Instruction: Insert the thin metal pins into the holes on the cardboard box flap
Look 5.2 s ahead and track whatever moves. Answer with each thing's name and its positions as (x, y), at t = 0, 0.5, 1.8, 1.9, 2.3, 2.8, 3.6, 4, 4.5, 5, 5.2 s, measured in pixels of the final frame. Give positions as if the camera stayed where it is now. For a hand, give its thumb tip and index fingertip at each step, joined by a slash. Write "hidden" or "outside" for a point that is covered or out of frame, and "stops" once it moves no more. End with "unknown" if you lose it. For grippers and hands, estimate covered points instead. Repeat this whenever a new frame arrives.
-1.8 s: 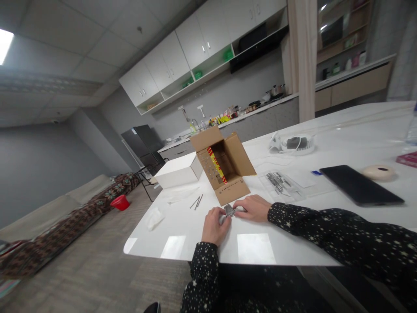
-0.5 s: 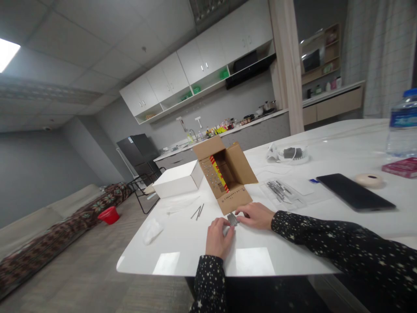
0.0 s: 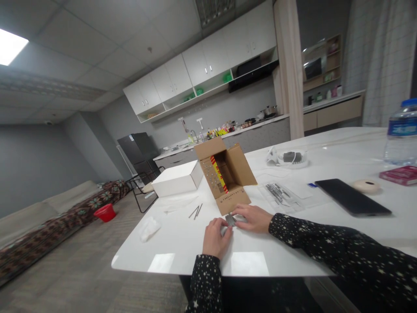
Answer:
thin metal pin: hidden hidden hidden hidden hidden hidden (237, 215) (239, 213) (240, 210) (237, 207) (236, 203)
left hand: (228, 228)/(228, 227) (229, 227)/(228, 227) (220, 204)/(219, 212) stops
right hand: (237, 224)/(231, 217) (238, 224)/(230, 218) (240, 224)/(232, 218) (239, 224)/(232, 218) (238, 225)/(230, 218) (239, 224)/(231, 218) (242, 215)/(242, 214) (245, 211)/(245, 211) (246, 210)/(244, 209) (243, 207)/(242, 208) (240, 204)/(238, 203)

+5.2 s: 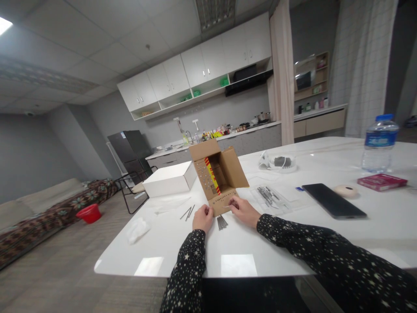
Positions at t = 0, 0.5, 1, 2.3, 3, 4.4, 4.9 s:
thin metal pin: (228, 205) (225, 204) (221, 204) (215, 205) (214, 204) hidden hidden
right hand: (232, 206)/(230, 206) (227, 205)/(224, 204) (224, 206)/(219, 204) (216, 205)/(215, 203) (216, 203)/(216, 201) (223, 215)/(221, 215) (227, 229)/(223, 219)

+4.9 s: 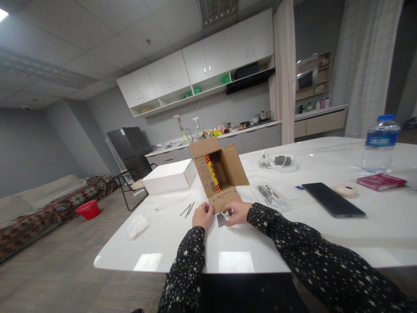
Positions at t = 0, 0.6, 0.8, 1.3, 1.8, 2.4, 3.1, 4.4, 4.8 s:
thin metal pin: hidden hidden hidden hidden hidden (224, 219) (225, 218) (230, 213) (230, 214)
right hand: (227, 225)/(222, 215) (228, 229)/(223, 216) (227, 228)/(222, 215) (225, 230)/(222, 215) (225, 229)/(221, 215) (226, 225)/(222, 216) (228, 222)/(222, 217) (235, 215)/(236, 210) (232, 215)/(234, 210)

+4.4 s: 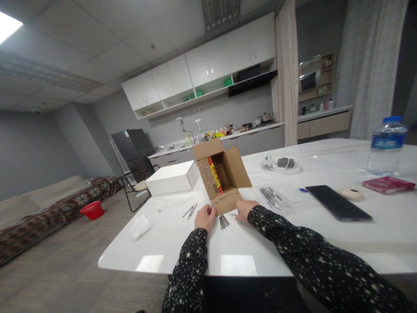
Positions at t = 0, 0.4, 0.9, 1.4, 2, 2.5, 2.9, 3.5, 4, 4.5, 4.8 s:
thin metal pin: (233, 215) (233, 216) (234, 212) (230, 207) (225, 206) (222, 200) stops
right hand: (238, 217)/(239, 213) (235, 217)/(237, 212) (237, 213)/(237, 210) (231, 208)/(230, 208) (226, 207)/(224, 208) (223, 201)/(221, 201) stops

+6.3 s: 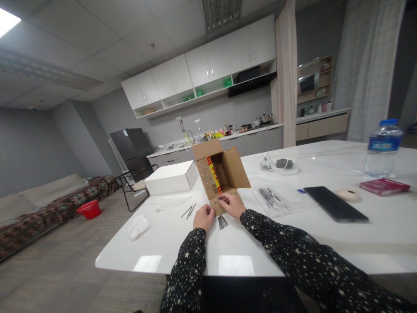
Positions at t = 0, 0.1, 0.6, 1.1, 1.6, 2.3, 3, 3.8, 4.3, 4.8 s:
thin metal pin: hidden hidden hidden hidden hidden (223, 220) (223, 220) (225, 215) (225, 216) (227, 212)
right hand: (220, 202)/(218, 200) (221, 202)/(220, 200) (221, 203)/(220, 203) (221, 207)/(219, 207) (224, 212)/(222, 213) (226, 220)/(224, 220) (225, 220)/(224, 218) (228, 216)/(228, 210) (231, 216)/(228, 210) (232, 214)/(229, 208)

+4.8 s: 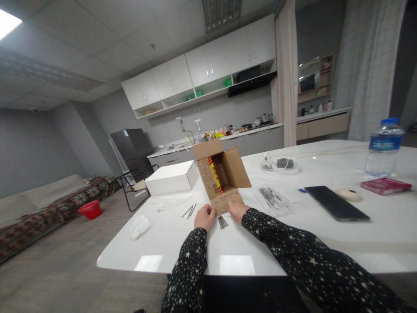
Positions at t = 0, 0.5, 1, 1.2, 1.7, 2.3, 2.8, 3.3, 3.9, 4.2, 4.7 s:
thin metal pin: (228, 211) (226, 207) (224, 207) (223, 207) (222, 204) (220, 202) stops
right hand: (233, 214)/(230, 208) (227, 208)/(224, 206) (225, 211)/(222, 211) (225, 210)/(222, 211) (224, 206)/(220, 206) (222, 203)/(218, 203) (221, 201)/(217, 201) stops

